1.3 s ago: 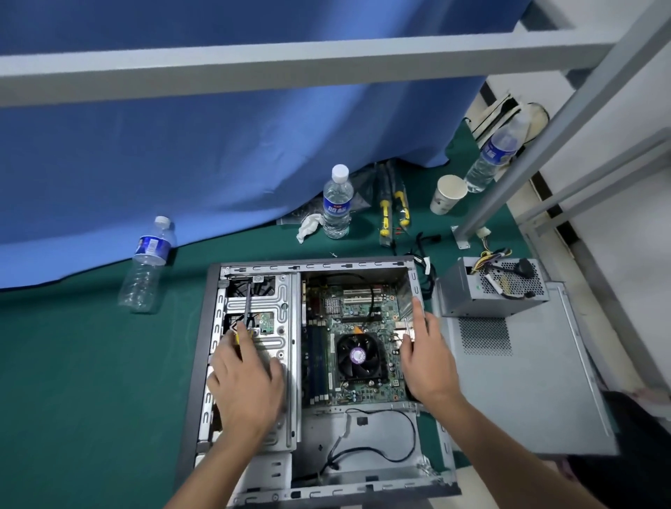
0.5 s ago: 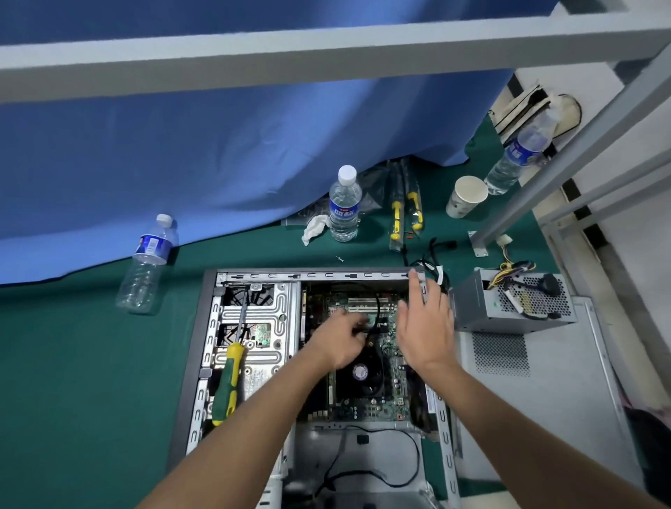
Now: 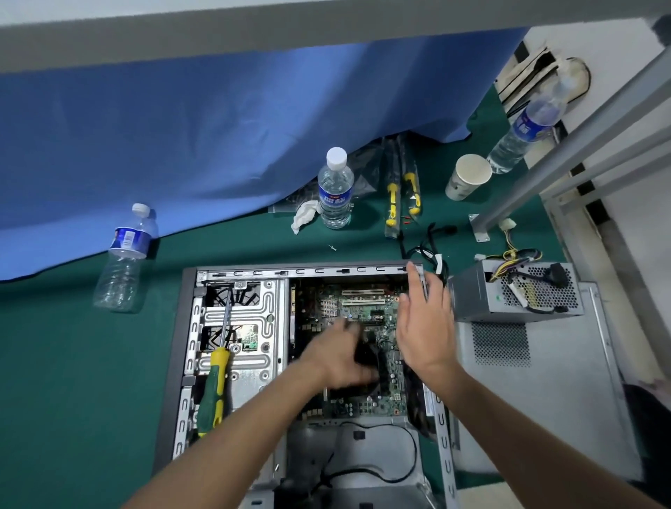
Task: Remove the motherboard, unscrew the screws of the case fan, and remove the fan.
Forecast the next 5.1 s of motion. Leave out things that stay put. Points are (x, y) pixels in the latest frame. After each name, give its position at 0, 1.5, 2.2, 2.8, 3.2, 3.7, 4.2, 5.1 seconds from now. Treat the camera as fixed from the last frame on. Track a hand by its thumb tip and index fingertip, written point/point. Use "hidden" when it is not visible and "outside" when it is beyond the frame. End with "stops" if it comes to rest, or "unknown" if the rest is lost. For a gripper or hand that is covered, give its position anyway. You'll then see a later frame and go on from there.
green motherboard with black CPU fan: (354, 355) (346, 365) (350, 360) (351, 362) (347, 359) (355, 371) (363, 385) (427, 411)
left hand: (373, 375)/(359, 329) (383, 344)/(394, 339) (341, 316)/(335, 289) (373, 333)/(369, 309) (335, 398)/(343, 347) (330, 424)/(332, 367) (333, 446)/(331, 370) (424, 462)/(425, 355)
right hand: (406, 292)/(414, 263) (402, 290)/(412, 266) (395, 291)/(411, 266) (400, 291)/(413, 266) (398, 290)/(411, 265) (401, 291)/(411, 267) (369, 364)/(377, 309) (480, 416)/(488, 344)

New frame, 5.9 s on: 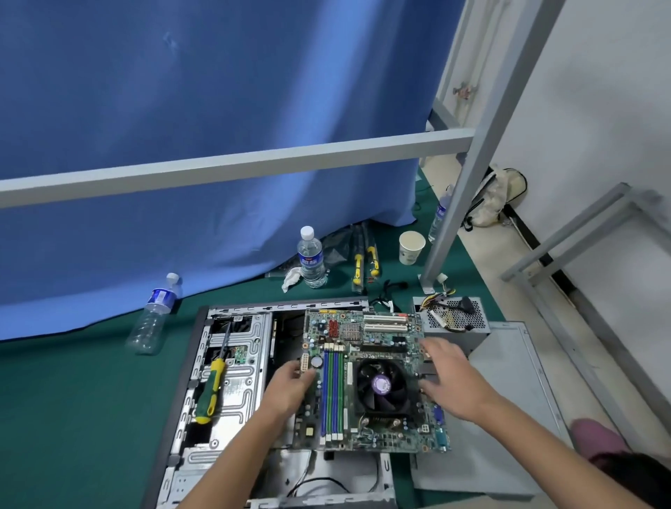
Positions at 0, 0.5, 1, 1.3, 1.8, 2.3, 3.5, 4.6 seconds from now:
green motherboard with black CPU fan: (369, 380) (345, 384) (353, 408) (478, 441) (548, 453) (528, 429) (504, 412) (425, 419)
left hand: (315, 371)/(308, 373) (310, 375)/(305, 366) (340, 342)/(334, 343) (406, 396)/(395, 391) (449, 421)/(429, 408) (464, 466)/(442, 424) (436, 448)/(424, 411) (222, 386)/(214, 375)
right hand: (403, 383)/(408, 330) (375, 418)/(360, 344) (416, 428)/(390, 354) (505, 467)/(468, 397) (554, 480)/(518, 425) (540, 468)/(498, 401) (489, 443)/(472, 383) (370, 402)/(370, 387)

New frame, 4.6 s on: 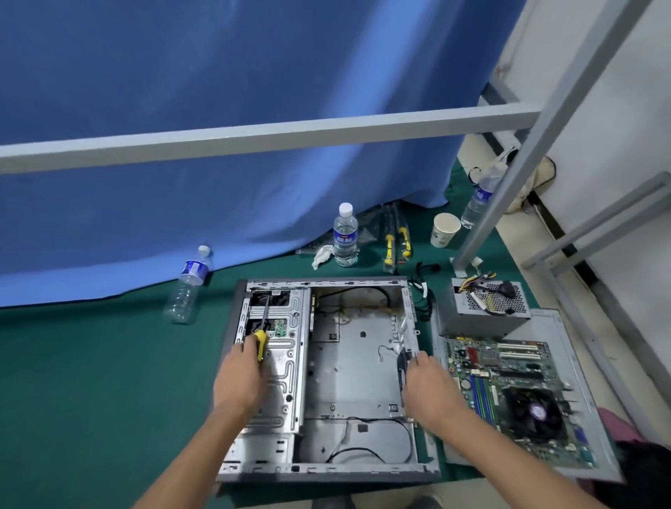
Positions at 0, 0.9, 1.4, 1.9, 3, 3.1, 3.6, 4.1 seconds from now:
green and yellow screwdriver: (260, 338) (318, 316) (337, 333) (319, 331) (279, 310) (281, 310) (278, 308) (275, 306)
left hand: (266, 356)/(257, 345) (329, 320)/(326, 338) (269, 355)/(272, 322) (258, 351)/(269, 327) stops
right hand: (413, 379)/(410, 365) (316, 336)/(317, 311) (340, 330)/(338, 331) (323, 325)/(322, 324) (273, 294)/(273, 293) (281, 290)/(274, 296) (261, 294)/(252, 296) (273, 290)/(267, 293)

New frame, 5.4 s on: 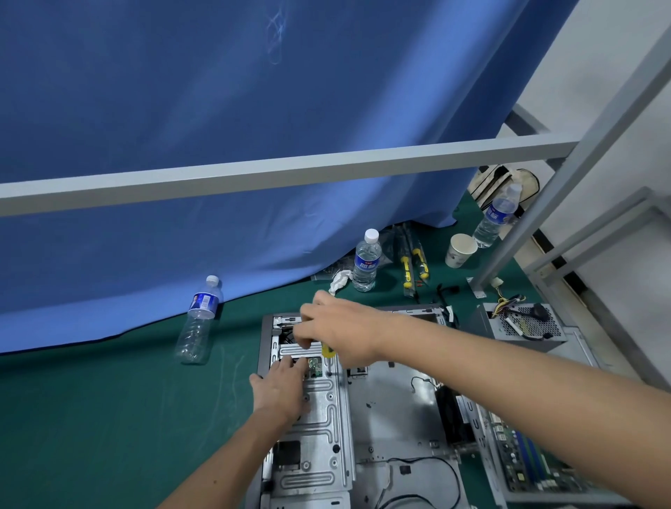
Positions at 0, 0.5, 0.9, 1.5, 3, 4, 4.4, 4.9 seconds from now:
green and yellow screwdriver: (328, 349) (329, 349) (329, 349) (328, 345) (332, 345) (335, 345) (384, 326) (410, 365)
small metal screw: hidden hidden hidden hidden hidden hidden (324, 363) (387, 391)
left hand: (301, 396)/(303, 365) (299, 395)/(303, 363) (296, 395)/(302, 362) (294, 393)/(302, 361) (330, 379)/(326, 372) (332, 368)/(323, 366) (324, 370)/(325, 366) (382, 391)/(386, 390)
right hand: (329, 343)/(311, 334) (313, 341)/(323, 317) (310, 333)/(320, 313) (337, 326)/(310, 320) (338, 333)/(320, 321) (334, 325)/(318, 319) (404, 316)/(406, 317) (392, 391)/(395, 389)

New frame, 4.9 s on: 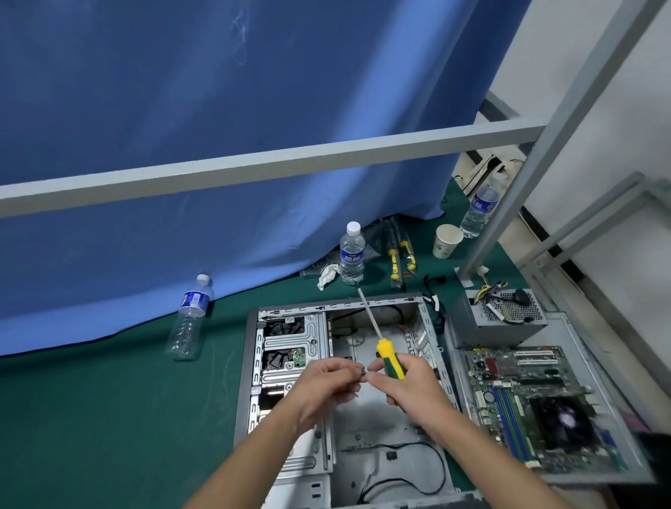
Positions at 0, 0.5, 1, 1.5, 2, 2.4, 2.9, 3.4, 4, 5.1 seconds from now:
green and yellow screwdriver: (386, 349) (444, 359) (468, 396) (460, 419) (468, 364) (378, 334) (319, 315) (293, 297) (276, 293) (276, 289)
left hand: (360, 376)/(364, 376) (374, 395)/(361, 369) (337, 411)/(313, 349) (328, 418)/(316, 349) (331, 413)/(315, 351) (336, 390)/(312, 350) (294, 384)/(277, 326) stops
right hand: (368, 375)/(371, 374) (440, 374)/(443, 388) (465, 413)/(464, 414) (462, 436)/(461, 439) (470, 389)/(466, 372) (390, 331)/(385, 329) (325, 309)/(324, 310) (296, 287)/(304, 290) (262, 286)/(255, 274) (274, 281)/(263, 276)

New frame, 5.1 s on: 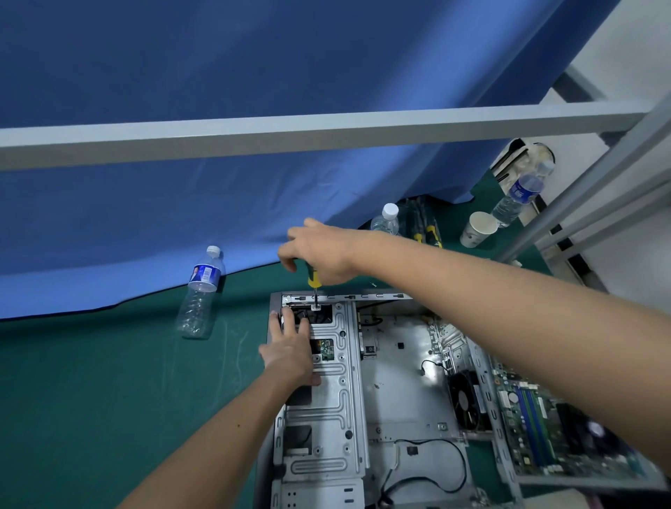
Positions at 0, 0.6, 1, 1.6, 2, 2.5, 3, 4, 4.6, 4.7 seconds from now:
green and yellow screwdriver: (313, 279) (324, 282) (323, 283) (315, 278) (316, 290) (322, 281) (320, 276) (321, 277) (334, 277) (340, 278)
right hand: (313, 271)/(299, 264) (310, 258)/(314, 254) (318, 256)/(310, 253) (307, 269)/(302, 258) (303, 267)/(304, 255) (309, 258)/(314, 252) (323, 261)/(308, 256) (320, 269)/(316, 255) (328, 264)/(334, 258) (336, 264)/(343, 260)

